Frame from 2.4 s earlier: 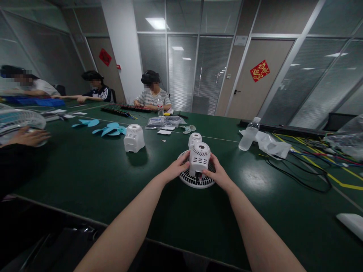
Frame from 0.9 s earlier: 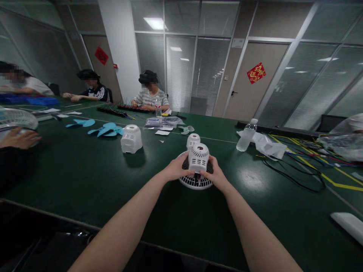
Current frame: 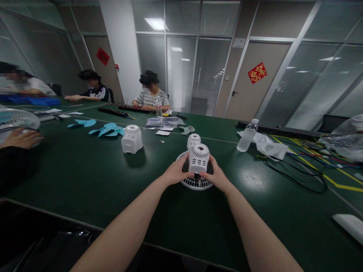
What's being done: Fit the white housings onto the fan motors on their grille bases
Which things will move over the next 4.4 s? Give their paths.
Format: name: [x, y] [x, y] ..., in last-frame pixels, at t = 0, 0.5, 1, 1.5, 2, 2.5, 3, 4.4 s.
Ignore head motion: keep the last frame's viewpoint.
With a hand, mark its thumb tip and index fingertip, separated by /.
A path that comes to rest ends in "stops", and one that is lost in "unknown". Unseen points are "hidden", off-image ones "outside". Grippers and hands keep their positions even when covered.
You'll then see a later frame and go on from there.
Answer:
white vented motor housing: [199, 159] [199, 159] [199, 159] [199, 159] [198, 159] [195, 159] [192, 158] [167, 161]
fan motor on round grille base: [196, 177] [196, 177] [196, 177] [196, 177] [196, 175] [191, 174] [191, 172] [173, 180]
left hand: [194, 174]/[190, 152] [194, 174]/[190, 153] [187, 161]/[185, 151] [190, 163]/[186, 155] [202, 177]/[187, 156] [199, 175]/[183, 154] [198, 171]/[180, 152] [166, 178]/[153, 157]
right hand: [200, 172]/[207, 152] [201, 172]/[207, 152] [214, 162]/[214, 153] [221, 164]/[218, 164] [218, 166]/[215, 166] [213, 166]/[211, 165] [213, 166]/[210, 163] [217, 166]/[215, 163]

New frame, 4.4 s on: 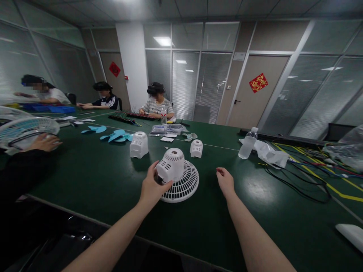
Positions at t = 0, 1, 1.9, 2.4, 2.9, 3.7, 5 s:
white vented motor housing: [171, 165] hidden [104, 156] [104, 152] [127, 123] [139, 135] [140, 136]
fan motor on round grille base: [177, 182] hidden [117, 172] [118, 170] [118, 170] [118, 170] [140, 174]

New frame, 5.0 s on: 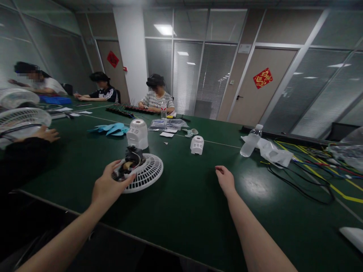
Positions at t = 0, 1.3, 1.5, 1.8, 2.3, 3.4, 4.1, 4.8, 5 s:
fan motor on round grille base: [138, 170] [196, 178] [196, 178] [197, 179] [195, 179] [196, 179] [198, 185] stops
white vented motor housing: [197, 145] [197, 145] [197, 145] [197, 145] [198, 145] [190, 134] [196, 167] stops
left hand: [132, 174]/[119, 162] [184, 175]/[183, 165] [185, 176]/[185, 167] [186, 169]/[185, 165] [201, 152]/[197, 137] [195, 149]/[179, 125] [195, 189]/[187, 148] [194, 188]/[189, 151] [194, 187]/[189, 151]
right hand: [217, 170]/[214, 167] [210, 170]/[209, 164] [211, 169]/[208, 163] [212, 170]/[209, 164] [217, 166]/[213, 164] [211, 169]/[209, 164] [212, 168]/[210, 162] [200, 184]/[205, 158] [201, 184]/[206, 158]

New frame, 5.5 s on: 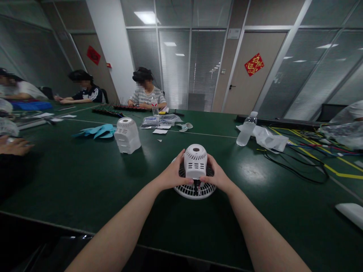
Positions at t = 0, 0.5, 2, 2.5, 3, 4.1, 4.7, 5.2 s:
white vented motor housing: [195, 162] [196, 162] [203, 160] stops
left hand: [192, 181]/[185, 149] [192, 183]/[190, 153] [198, 178]/[193, 151] [196, 178]/[191, 152] stops
right hand: [199, 179]/[202, 153] [200, 180]/[202, 153] [206, 175]/[209, 150] [204, 176]/[208, 150] [203, 177]/[208, 150] [205, 177]/[207, 152] [205, 177]/[208, 150] [204, 178]/[206, 154]

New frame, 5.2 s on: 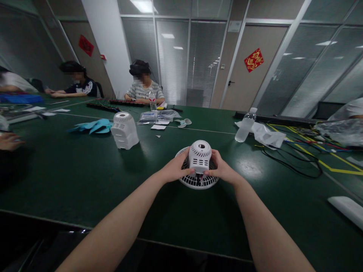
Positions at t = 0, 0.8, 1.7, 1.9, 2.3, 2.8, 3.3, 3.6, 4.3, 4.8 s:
left hand: [195, 170]/[191, 146] [197, 171]/[192, 147] [196, 174]/[192, 148] [195, 175]/[192, 148] [193, 170]/[186, 143] [197, 169]/[191, 143] [198, 169]/[194, 146] [198, 170]/[194, 147] [181, 154]/[182, 147] [184, 165]/[186, 152]
right hand: [204, 173]/[206, 149] [201, 171]/[205, 148] [201, 170]/[205, 146] [202, 170]/[205, 146] [215, 156]/[211, 142] [201, 165]/[208, 142] [201, 165]/[207, 142] [201, 166]/[208, 142] [224, 148]/[220, 146] [221, 156]/[219, 154]

